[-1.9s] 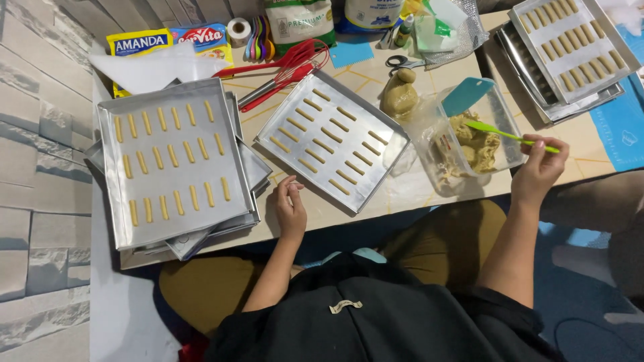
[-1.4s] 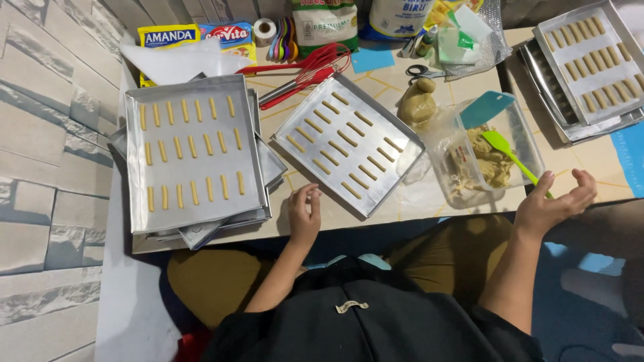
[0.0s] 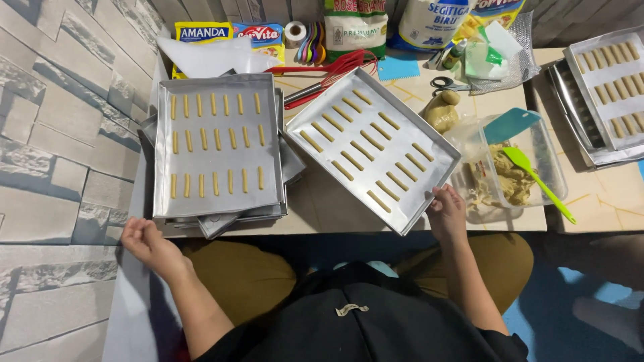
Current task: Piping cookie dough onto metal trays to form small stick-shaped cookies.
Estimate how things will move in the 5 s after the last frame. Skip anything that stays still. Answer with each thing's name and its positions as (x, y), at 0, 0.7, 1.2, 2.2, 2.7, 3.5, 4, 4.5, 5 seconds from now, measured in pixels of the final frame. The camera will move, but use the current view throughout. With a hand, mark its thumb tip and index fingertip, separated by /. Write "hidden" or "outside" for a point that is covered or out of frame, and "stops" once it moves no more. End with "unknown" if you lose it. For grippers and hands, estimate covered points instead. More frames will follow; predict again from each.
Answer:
metal tray with fifteen dough sticks: (373, 150) (234, 131) (221, 139) (210, 131) (205, 113) (206, 133) (223, 147) (221, 144) (217, 145)
paper-lined metal tray with dough sticks: (217, 146) (217, 146) (179, 192) (166, 190) (158, 177) (166, 196) (183, 206) (188, 206) (190, 209)
empty metal tray: hidden hidden hidden (278, 174) (269, 182) (373, 145) (370, 164) stops
left hand: (147, 220)/(135, 219) (157, 215)/(154, 213) (160, 208)/(164, 207) (157, 206)/(161, 203) (144, 194)/(150, 190) (155, 211)/(159, 207) (174, 220)/(177, 216) (186, 222)/(188, 219) (190, 222)/(191, 218)
right hand: (435, 189)/(439, 194) (298, 166)/(303, 174) (269, 173)/(276, 183) (322, 178)/(321, 184) (300, 161)/(299, 163) (443, 178)/(438, 175) (444, 182)/(441, 180) (438, 182)/(435, 181) (444, 190)/(441, 186)

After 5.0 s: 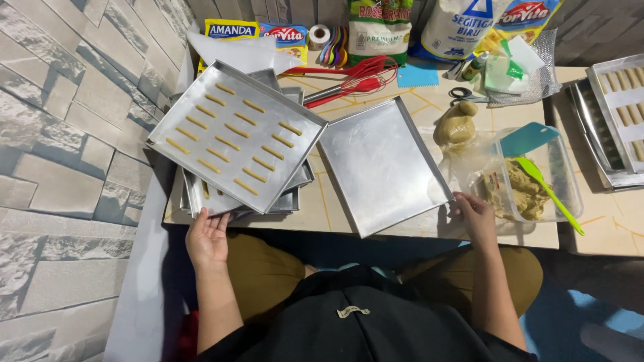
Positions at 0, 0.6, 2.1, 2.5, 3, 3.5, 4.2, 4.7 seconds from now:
paper-lined metal tray with dough sticks: (205, 196) (213, 198) (218, 200) stops
empty metal tray: (384, 166) (386, 164) (386, 164) (387, 164) (392, 163) (398, 159) stops
piping bag of dough: (456, 129) (456, 129) (458, 122) (457, 121) (461, 128) (419, 170) (415, 165) (415, 177)
left hand: (204, 209)/(205, 206) (210, 210)/(200, 214) (346, 209)/(346, 203) (359, 206)/(352, 186) (381, 208)/(370, 187) (418, 156)/(409, 157) (432, 171)/(414, 160) (443, 202)/(421, 180)
right hand: (457, 198)/(454, 194) (451, 213)/(445, 222) (436, 129)/(480, 116) (440, 128)/(472, 115) (457, 143)/(473, 121) (414, 191)/(430, 166) (420, 197)/(413, 203) (427, 203)/(424, 191)

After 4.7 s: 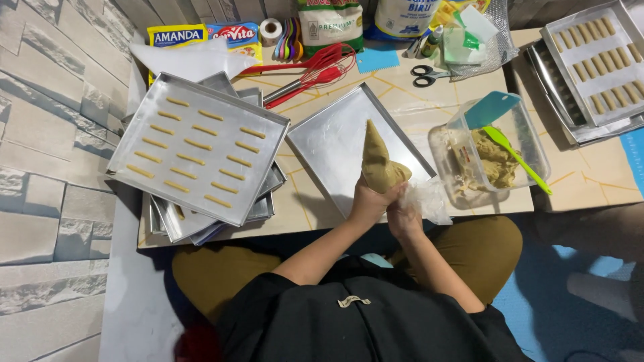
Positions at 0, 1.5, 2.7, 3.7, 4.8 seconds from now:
piping bag of dough: (380, 166) (368, 162) (363, 157) (375, 165) (372, 168)
left hand: (410, 188)/(387, 167) (395, 159)/(383, 154) (390, 153)/(375, 146) (414, 177)/(399, 154) (379, 165)/(364, 150)
right hand: (397, 189)/(393, 178) (414, 172)/(406, 169) (402, 179)/(391, 190) (402, 179)/(397, 180) (390, 195)/(387, 189)

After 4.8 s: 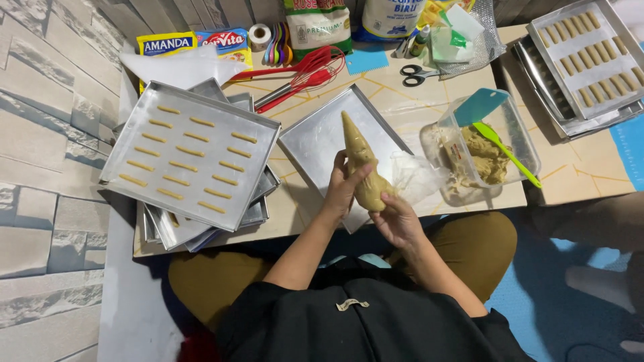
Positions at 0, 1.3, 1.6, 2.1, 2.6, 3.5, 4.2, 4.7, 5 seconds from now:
piping bag of dough: (364, 169) (365, 180) (385, 182) (411, 174) (408, 175) (436, 195) (409, 186) (381, 182) (378, 169)
blue dough scraper: (480, 106) (480, 106) (477, 106) (474, 106) (486, 112) (486, 161) (489, 116) (484, 105) (484, 105)
left hand: (371, 166)/(356, 151) (378, 170)/(368, 168) (399, 173)/(389, 169) (425, 168)/(416, 165) (423, 167)/(413, 167) (480, 183)/(450, 173) (425, 171)/(422, 174) (393, 165)/(395, 169) (399, 162)/(382, 150)
right hand: (383, 195)/(380, 189) (468, 166)/(456, 162) (493, 110)/(501, 88) (484, 113)/(486, 105) (494, 119)/(488, 119) (495, 172)/(497, 178) (502, 114)/(500, 108) (511, 108)/(521, 91) (478, 168)/(478, 163)

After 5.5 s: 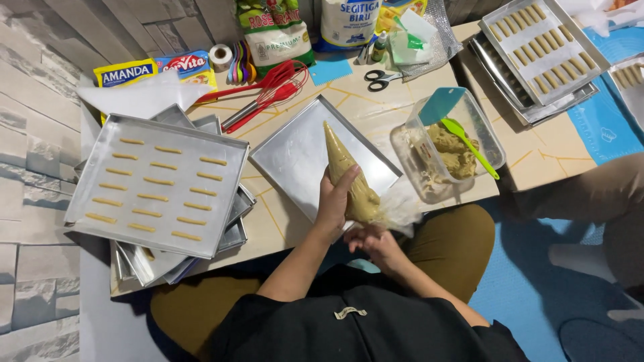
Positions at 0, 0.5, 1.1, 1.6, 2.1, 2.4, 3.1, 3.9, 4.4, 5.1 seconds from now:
piping bag of dough: (349, 181) (338, 186) (344, 178) (337, 175) (343, 175) (340, 173) (347, 175) (334, 169) (330, 163) (327, 158)
left hand: (359, 167)/(346, 162) (322, 163)/(326, 169) (366, 174)/(356, 169) (326, 152)/(328, 156) (350, 164)/(347, 167) (344, 157)/(344, 163) (347, 160)/(349, 162) (320, 150)/(323, 154) (313, 145)/(321, 149) (312, 139)/(320, 141)
right hand: (366, 242)/(355, 218) (379, 191)/(382, 190) (359, 193)/(363, 190) (380, 196)/(385, 197) (347, 189)/(370, 174) (356, 187)/(383, 177) (381, 187)/(367, 173) (402, 188)/(402, 190) (428, 175)/(419, 166) (416, 182)/(420, 175)

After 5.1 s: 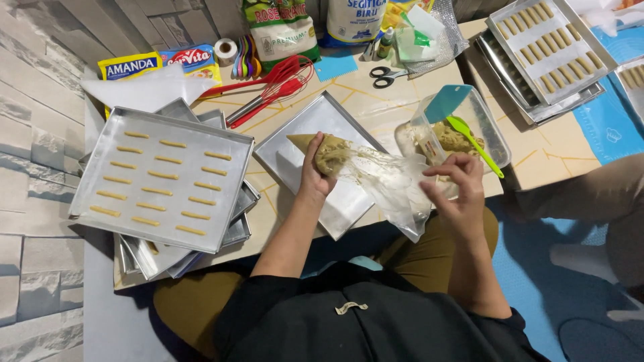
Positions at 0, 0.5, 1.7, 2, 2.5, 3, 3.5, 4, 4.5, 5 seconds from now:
green silicone spatula: (474, 144) (474, 144) (513, 149) (510, 150) (504, 152) (482, 230) (377, 229) (412, 194) (387, 196) (392, 201)
piping bag of dough: (332, 154) (330, 153) (346, 164) (353, 167) (354, 166) (355, 168) (352, 167) (354, 160) stops
left hand: (318, 134)/(325, 137) (326, 144)/(324, 134) (338, 146)/(347, 152) (357, 161)/(348, 152) (365, 186)/(359, 172) (364, 229)/(363, 223) (382, 242)/(375, 238) (369, 173)/(366, 174) (352, 158)/(354, 160) (349, 153)/(352, 156)
right hand: (423, 180)/(427, 173) (439, 155)/(436, 159) (540, 161)/(540, 162) (542, 161)/(540, 163) (546, 164)/(533, 162) (530, 228)/(516, 220) (396, 240)/(391, 233) (428, 200)/(423, 197) (399, 202)/(396, 197) (403, 214)/(397, 213)

